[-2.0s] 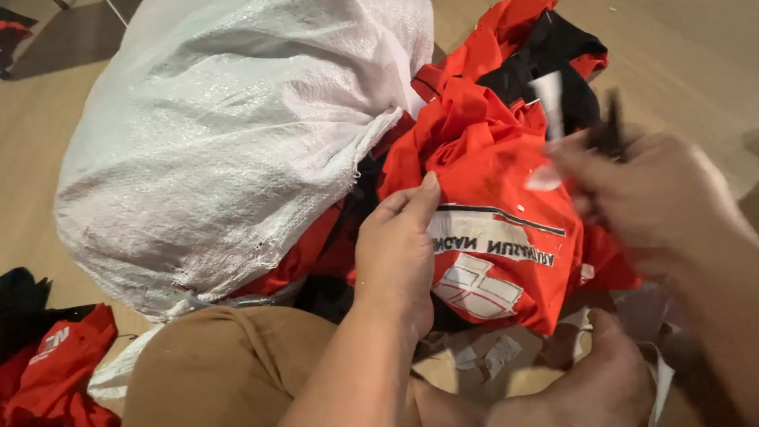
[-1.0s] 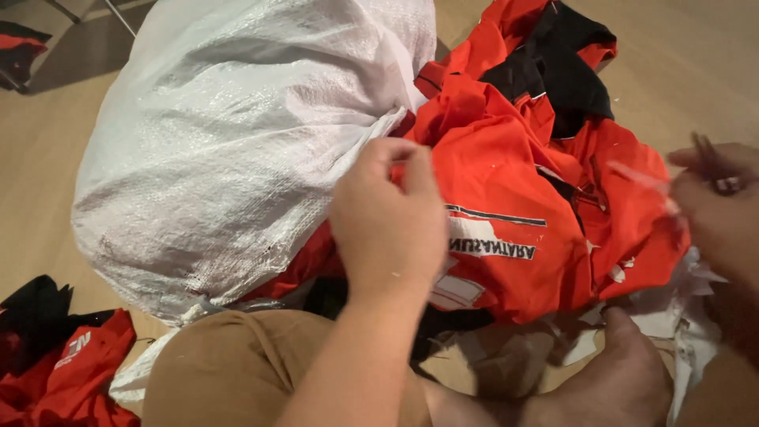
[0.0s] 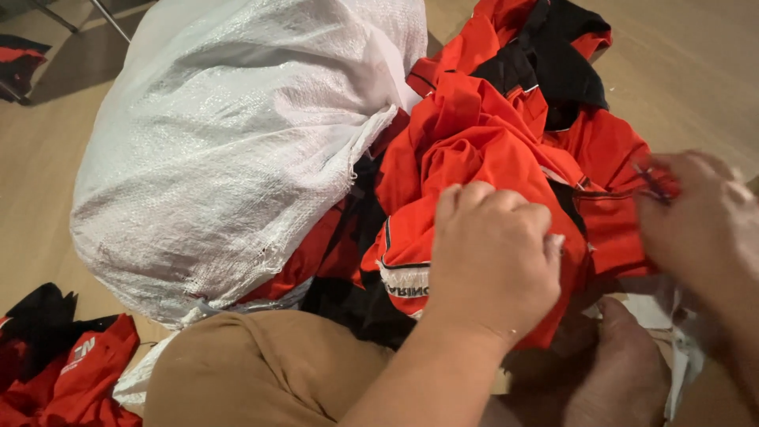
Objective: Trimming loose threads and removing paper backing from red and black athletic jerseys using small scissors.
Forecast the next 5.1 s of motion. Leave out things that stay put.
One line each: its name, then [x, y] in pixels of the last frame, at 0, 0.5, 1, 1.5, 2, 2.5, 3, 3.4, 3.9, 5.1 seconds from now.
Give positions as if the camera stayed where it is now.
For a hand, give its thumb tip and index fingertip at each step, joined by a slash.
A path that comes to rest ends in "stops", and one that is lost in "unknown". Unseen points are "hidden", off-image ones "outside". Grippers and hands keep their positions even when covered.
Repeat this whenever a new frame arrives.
small black thread snips: [652, 184] outside [693, 179] [640, 167] [596, 186] [639, 168] [699, 163] [638, 199] [568, 227] [442, 146]
red and black jersey: [504, 202] [514, 199] [519, 202] [517, 205] [514, 202] [512, 200] [512, 207] [520, 226] [489, 219] [406, 266]
left hand: [557, 240]/[537, 238] [678, 201]/[633, 153] [629, 168]/[607, 185] [539, 155]/[543, 188] [569, 146]/[571, 165] [581, 158]/[562, 173] [601, 256]/[605, 247] [517, 229]/[495, 245] [472, 204]/[485, 213] [368, 168]/[378, 182]
right hand: [645, 195]/[648, 160] [677, 172]/[697, 167] [634, 189]/[640, 185] [628, 192]/[613, 189] [597, 206]/[600, 173] [631, 184]/[629, 177] [660, 177]/[664, 186] [600, 221]/[612, 218] [537, 262]/[533, 254] [416, 176]/[423, 179]

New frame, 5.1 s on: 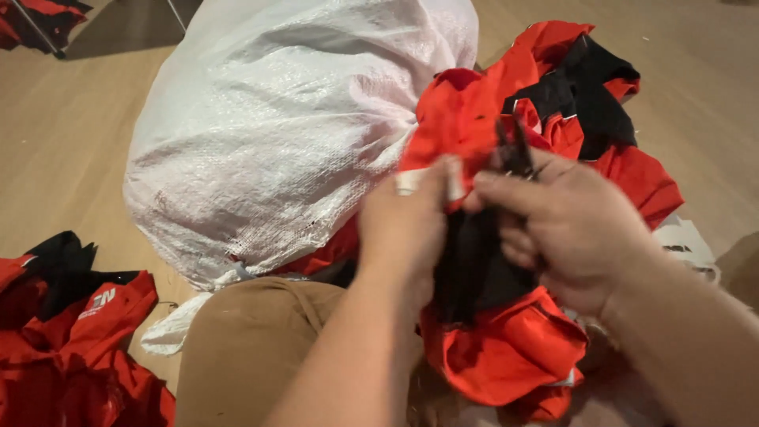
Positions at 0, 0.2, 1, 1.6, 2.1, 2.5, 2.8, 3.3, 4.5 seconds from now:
small black thread snips: [516, 152] [576, 181] [598, 179] [657, 185] [549, 117] [569, 143] [543, 171] [610, 166] hidden
red and black jersey: [486, 249] [457, 253] [491, 245] [488, 257] [479, 267] [491, 269] [488, 274] [519, 255] [546, 268]
left hand: [443, 161]/[443, 178] [342, 169]/[348, 187] [490, 123]/[466, 183] [416, 151]/[407, 157] [437, 178]/[443, 177] [463, 226]/[481, 217] [469, 246]/[475, 263] [537, 252]/[524, 242] [508, 216]/[500, 238]
right hand: [485, 176]/[492, 179] [543, 195]/[542, 179] [560, 219]/[594, 222] [589, 208]/[604, 174] [498, 145]/[504, 146] [521, 170]/[532, 171] [495, 197]/[504, 176] [584, 182]/[566, 197] [697, 170]/[708, 151]

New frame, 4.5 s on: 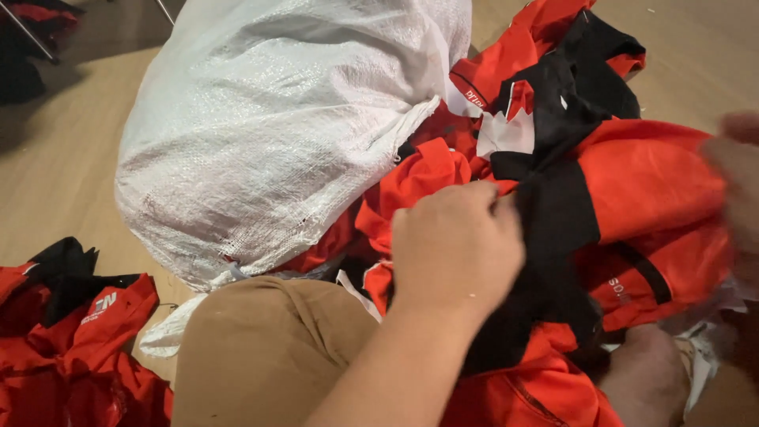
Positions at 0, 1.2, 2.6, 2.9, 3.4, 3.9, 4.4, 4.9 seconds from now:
small black thread snips: hidden hidden [580, 282] [579, 281] [576, 279] [568, 271] stops
red and black jersey: [546, 255] [509, 261] [523, 255] [521, 255] [523, 259] [512, 257] stops
left hand: [501, 204]/[495, 227] [375, 196]/[333, 118] [428, 279]/[438, 237] [428, 276]/[438, 236] [428, 275]/[438, 235] [441, 279]/[430, 236] stops
right hand: [704, 144]/[716, 123] [686, 172]/[698, 137] [541, 320]/[561, 253] [548, 314]/[564, 256] [548, 305]/[562, 254] [563, 299]/[561, 255] stops

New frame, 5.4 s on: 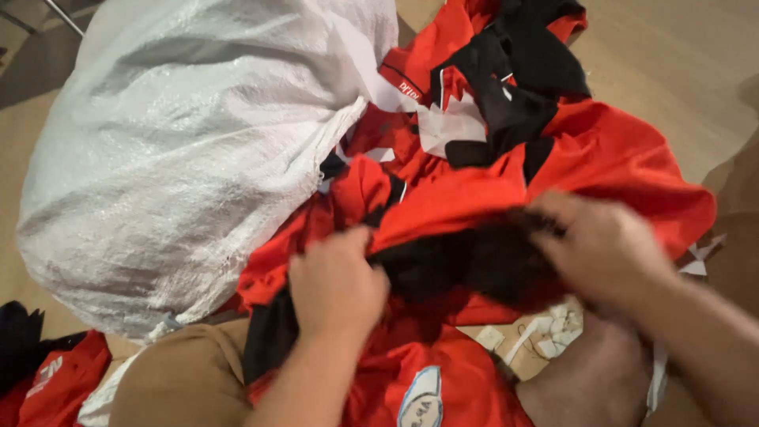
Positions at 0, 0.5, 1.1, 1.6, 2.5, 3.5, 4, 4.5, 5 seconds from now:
small black thread snips: [540, 223] [553, 165] [579, 49] [580, 87] [597, 78] [579, 89] [568, 115] [538, 115] [575, 114]
red and black jersey: [463, 255] [450, 233] [448, 238] [482, 266] [475, 261] [462, 265] [480, 271] stops
left hand: [368, 267]/[369, 232] [345, 158]/[350, 165] [324, 161]/[313, 155] [519, 147]/[463, 113] [443, 121]/[455, 119] [511, 127]/[472, 54] [498, 109]/[495, 100] [498, 118]/[453, 121] [495, 116]/[476, 122]
right hand: [538, 235]/[532, 209] [553, 103]/[540, 114] [534, 83]/[524, 72] [531, 141]/[516, 126] [547, 116]/[536, 108] [526, 136]/[535, 117] [579, 115]/[574, 167] [551, 120]/[524, 131] [581, 102]/[545, 130]

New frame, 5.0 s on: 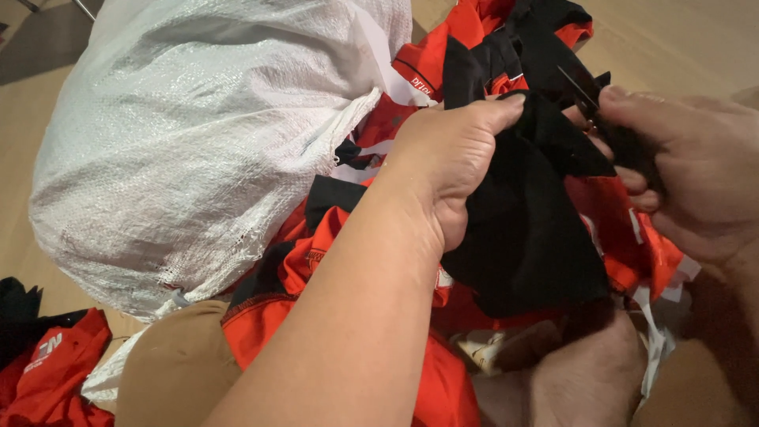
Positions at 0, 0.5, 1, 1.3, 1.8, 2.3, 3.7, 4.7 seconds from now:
small black thread snips: [595, 109] [574, 98] [582, 124] [592, 120] [582, 155] [704, 18] [694, 34] [714, 25]
red and black jersey: [498, 255] [497, 253] [489, 252] [482, 252] [465, 234] [473, 226] [487, 238] [495, 257]
white paper backing with a hole: hidden hidden hidden hidden [653, 272] [643, 305] [680, 336] [614, 342]
left hand: [529, 100]/[501, 112] [528, 103]/[492, 105] [527, 104]/[470, 108] [526, 107]/[516, 113] [427, 35]/[428, 51] [452, 38]/[445, 69] [492, 124]/[497, 131] [666, 129]/[639, 98]
right hand: [602, 98]/[565, 124] [584, 103]/[565, 119] [582, 100]/[569, 139] [552, 149]/[551, 149] [545, 183]/[525, 155] [644, 69]/[658, 103] [611, 77]/[621, 64] [631, 67]/[632, 40]

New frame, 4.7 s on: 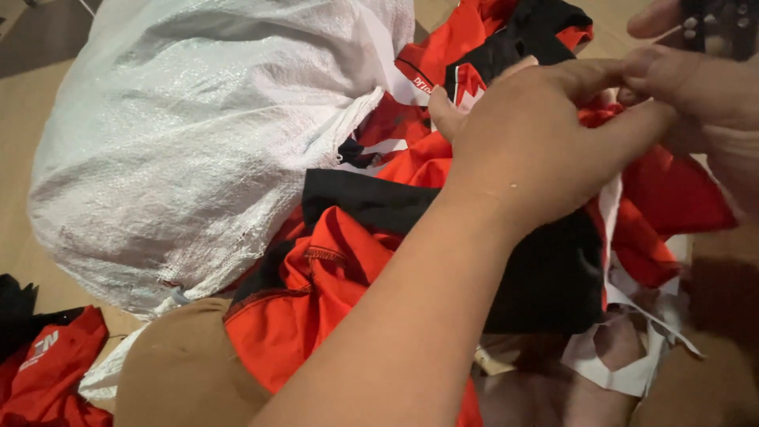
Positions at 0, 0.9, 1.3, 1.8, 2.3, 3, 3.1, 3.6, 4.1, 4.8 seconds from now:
small black thread snips: [717, 26] [502, 149] [491, 152] [492, 151] [563, 148] [591, 106] [596, 106] [574, 114] [575, 123] [624, 138]
red and black jersey: [498, 255] [474, 259] [471, 257] [472, 262] [431, 251] [470, 245] [468, 245] [450, 242] [434, 237] [463, 235]
left hand: [675, 125]/[643, 97] [464, 117]/[465, 150] [471, 110]/[468, 135] [478, 104]/[471, 132] [512, 223]/[481, 214] [467, 109]/[444, 111] [453, 93]/[417, 89] [513, 154]/[510, 156] [550, 158]/[537, 221] [500, 117]/[503, 122]
right hand: [635, 67]/[636, 40] [522, 159]/[518, 156] [510, 157]/[518, 180] [507, 154]/[534, 197] [574, 128]/[552, 161] [547, 150]/[561, 130] [549, 150]/[569, 129] [543, 147]/[559, 161] [556, 154]/[547, 156] [633, 125]/[605, 173]

